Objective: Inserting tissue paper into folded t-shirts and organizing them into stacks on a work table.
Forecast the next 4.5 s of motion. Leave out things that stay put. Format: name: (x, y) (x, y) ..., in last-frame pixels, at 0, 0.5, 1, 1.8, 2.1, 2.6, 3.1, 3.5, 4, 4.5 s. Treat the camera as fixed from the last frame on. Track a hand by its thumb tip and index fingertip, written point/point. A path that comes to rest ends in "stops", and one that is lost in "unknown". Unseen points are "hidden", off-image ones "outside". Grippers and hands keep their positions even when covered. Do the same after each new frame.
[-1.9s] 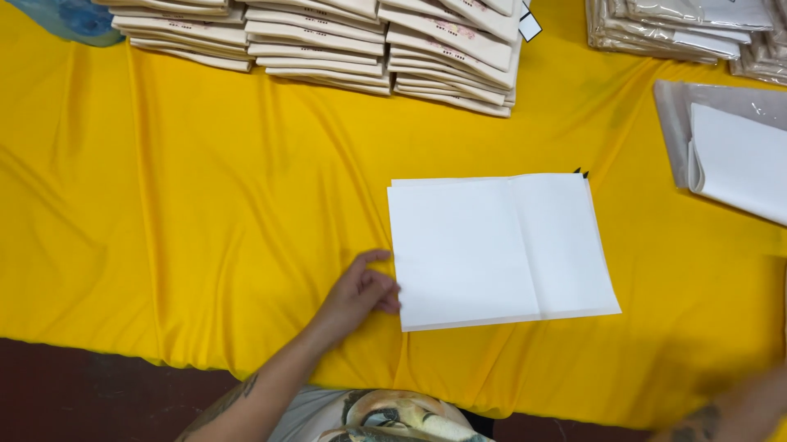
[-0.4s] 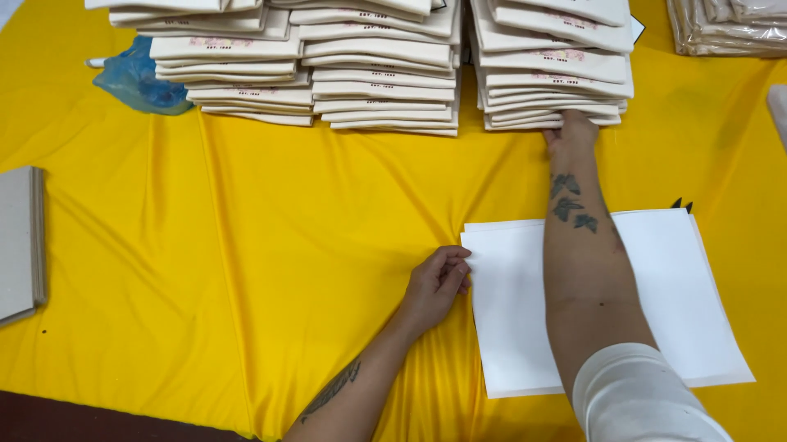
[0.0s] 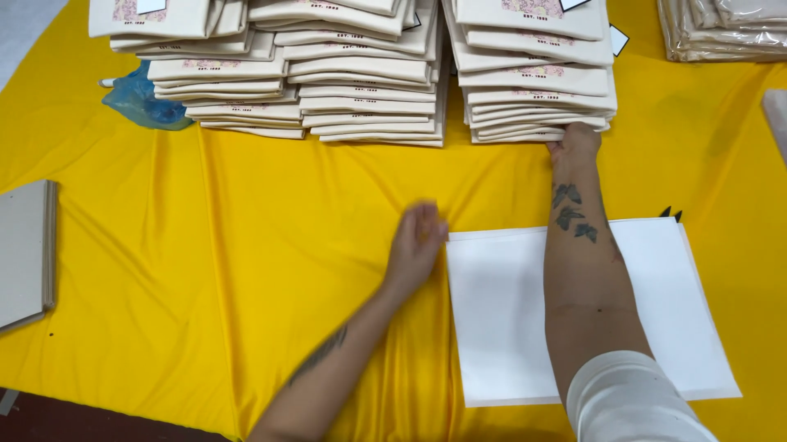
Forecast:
stack of folded cream t-shirts: (535, 68) (542, 69) (609, 107) (629, 142) (653, 145) (651, 144) (648, 149) (647, 163) (600, 194) (200, 266)
folded cream FUBU t-shirt: (531, 15) (533, 11) (604, 43) (610, 104) (651, 100) (678, 121) (677, 120) (692, 126) (615, 150) (177, 233)
left hand: (449, 225)/(435, 210) (503, 38)/(495, 17) (593, 150)/(598, 124) (557, 149)/(519, 117) (613, 92)/(549, 74) (511, 53)/(511, 53) (556, 74)/(559, 86) (556, 107)/(569, 116) (449, 172)/(466, 188) (104, 309)/(165, 292)
right hand: (578, 118)/(570, 113) (580, 137)/(586, 120) (651, 184)/(654, 172) (664, 151)/(665, 120) (715, 141)/(729, 102) (658, 149)/(699, 101) (722, 177)/outside outside/(750, 173) (746, 230)/(708, 163) (319, 225)/(320, 203)

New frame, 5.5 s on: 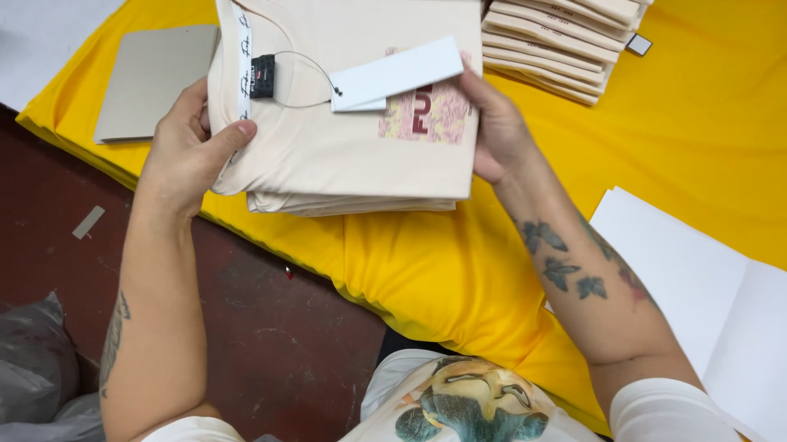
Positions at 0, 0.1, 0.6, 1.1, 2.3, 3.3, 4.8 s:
folded cream FUBU t-shirt: (350, 98) (360, 103) (522, 244) (647, 259) (640, 270) (644, 267) (688, 203)
white tissue paper sheet: (701, 307) (701, 307) (701, 307) (701, 307) (727, 278) (696, 278) (758, 210)
left hand: (250, 125)/(223, 76) (261, 122)/(228, 59) (432, 284)/(430, 245) (565, 252)/(565, 227) (590, 259)/(576, 229) (605, 285)/(621, 287) (597, 164)/(590, 150)
right hand: (453, 77)/(422, 64) (457, 107)/(424, 90) (624, 252)/(599, 222) (785, 368)/outside (705, 314)/(712, 311) (668, 303)/(677, 275) (750, 247)/(786, 223)

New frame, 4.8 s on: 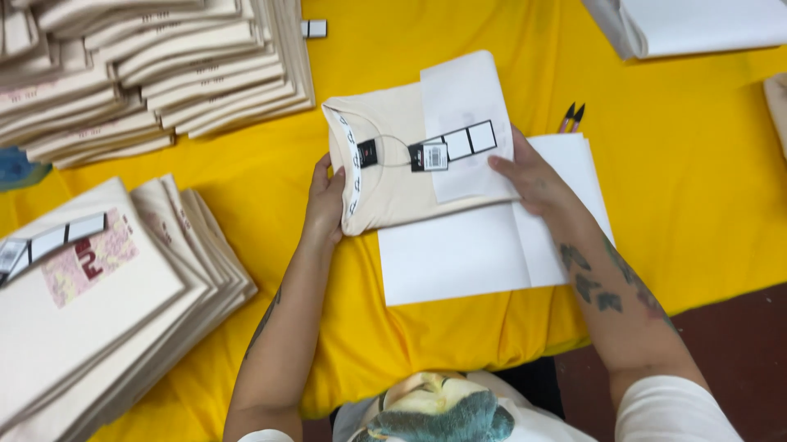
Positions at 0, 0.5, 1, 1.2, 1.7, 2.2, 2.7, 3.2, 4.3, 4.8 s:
folded cream FUBU t-shirt: (418, 153) (441, 77) (440, 103) stops
folded cream FUBU t-shirt: (74, 289) (74, 289) (74, 289) (74, 289) (35, 313) outside (399, 229) (431, 228) (428, 230) (429, 236)
white tissue paper sheet: (467, 123) (484, 54) (493, 112) stops
white tissue paper sheet: (498, 239) (498, 239) (498, 239) (498, 239) (498, 239) (498, 239) (498, 239) (547, 208) (539, 202) (544, 200)
left hand: (340, 166)/(335, 153) (361, 89)/(353, 75) (355, 241)/(359, 223) (188, 311)/(179, 288) outside outside (331, 272)/(303, 234) (371, 248)/(354, 221) (357, 248)/(328, 219) (412, 229)/(433, 188)
right hand: (482, 156)/(497, 115) (503, 87)/(513, 67) (461, 194)/(463, 163) (328, 261)/(312, 236) (122, 216)/(132, 218) (80, 273)/(96, 198) (481, 225)/(487, 180) (574, 237)/(611, 226) (579, 237)/(587, 235) (585, 235)/(586, 235)

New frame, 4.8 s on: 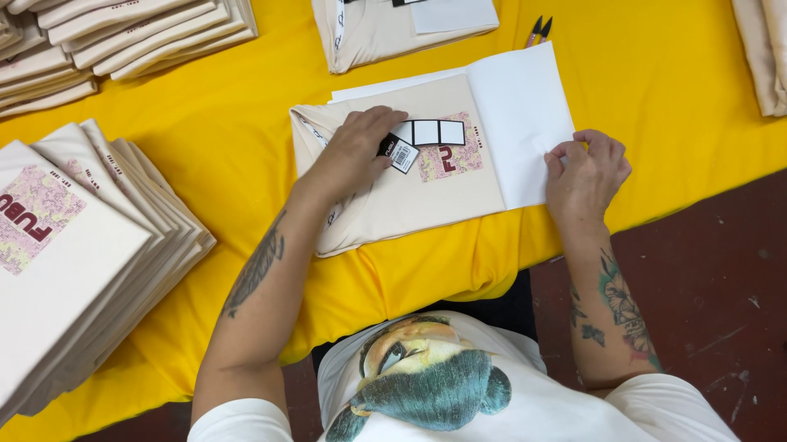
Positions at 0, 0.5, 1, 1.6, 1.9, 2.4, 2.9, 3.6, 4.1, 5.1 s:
folded cream FUBU t-shirt: (400, 166) (400, 166) (400, 166) (400, 166) (400, 166) (400, 166) (393, 153) outside outside outside
white tissue paper sheet: (516, 126) (518, 127) (518, 127) (440, 138) (443, 133) (454, 152) (442, 132) outside outside outside
left hand: (382, 162)/(401, 116) (379, 143)/(382, 131) (370, 133)/(369, 122) (352, 125)/(348, 108) (372, 123)/(367, 100) (338, 136)/(314, 108) (320, 174)/(299, 153) (326, 2)/outside (332, 76)/(329, 50) (330, 68)/(313, 46)
right hand: (558, 157)/(559, 157) (559, 156)/(559, 159) (561, 157)/(561, 159) (453, 206)/(454, 177) (457, 202)/(450, 192) (519, 146)/(506, 135) (455, 155)/(471, 111) outside (381, 58)/outside (370, 57)/outside

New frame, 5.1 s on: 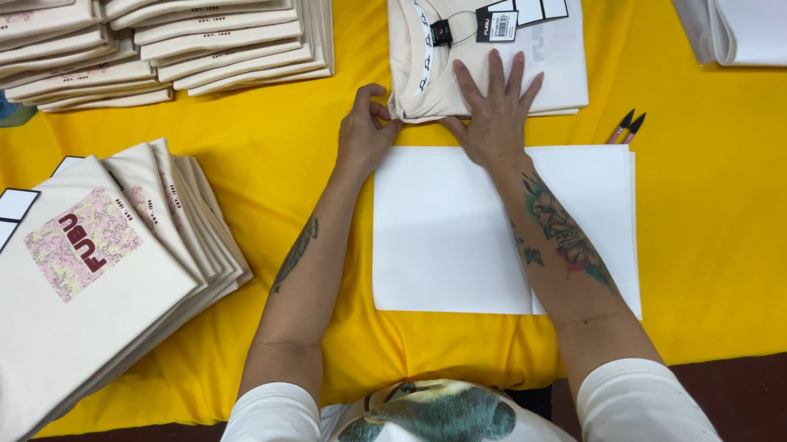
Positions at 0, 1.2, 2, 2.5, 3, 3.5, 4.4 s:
folded cream FUBU t-shirt: (486, 55) (474, 116) stops
folded cream FUBU t-shirt: (80, 289) (80, 289) (77, 329) (437, 235) (429, 240) (434, 247) (434, 247)
white tissue paper sheet: (547, 52) (540, 106) stops
white tissue paper sheet: (504, 231) (504, 231) (504, 231) (504, 231) (572, 227) stops
left hand: (396, 119)/(384, 96) (84, 364)/(32, 351) outside (379, 266)/(343, 222) (377, 267)/(344, 222) (409, 246)/(406, 211) (392, 199)/(394, 179)
right hand: (439, 116)/(456, 59) (267, 195)/(270, 179) (229, 309)/(230, 226) (547, 251)/(574, 221) (596, 266)/(631, 257) (608, 264)/(613, 264) (610, 262)/(629, 253)

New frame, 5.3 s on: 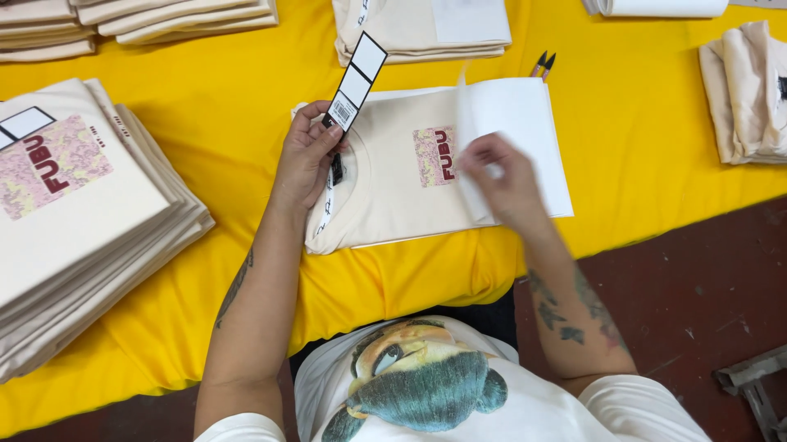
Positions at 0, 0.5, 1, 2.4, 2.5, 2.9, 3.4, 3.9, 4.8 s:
folded cream FUBU t-shirt: (393, 169) (393, 169) (390, 163) outside outside outside outside outside hidden
folded cream FUBU t-shirt: (68, 184) (68, 184) (68, 184) (68, 184) (68, 184) outside outside (369, 161) (390, 170)
white tissue paper sheet: (473, 141) (436, 159) (442, 148) outside outside outside outside outside hidden
left hand: (341, 129)/(331, 105) (367, 132)/(351, 96) (309, 184)/(292, 167) (340, 128)/(338, 108) (313, 180)/(314, 150) outside outside (298, 190)/(279, 159) (322, 186)/(311, 160)
right hand: (466, 158)/(470, 151) (457, 170)/(459, 158) (464, 181)/(476, 150) (423, 14)/outside (338, 56)/(331, 35) (121, 143)/(113, 146) (115, 188)/(113, 120) (452, 173)/(458, 136) (537, 165)/(555, 158)

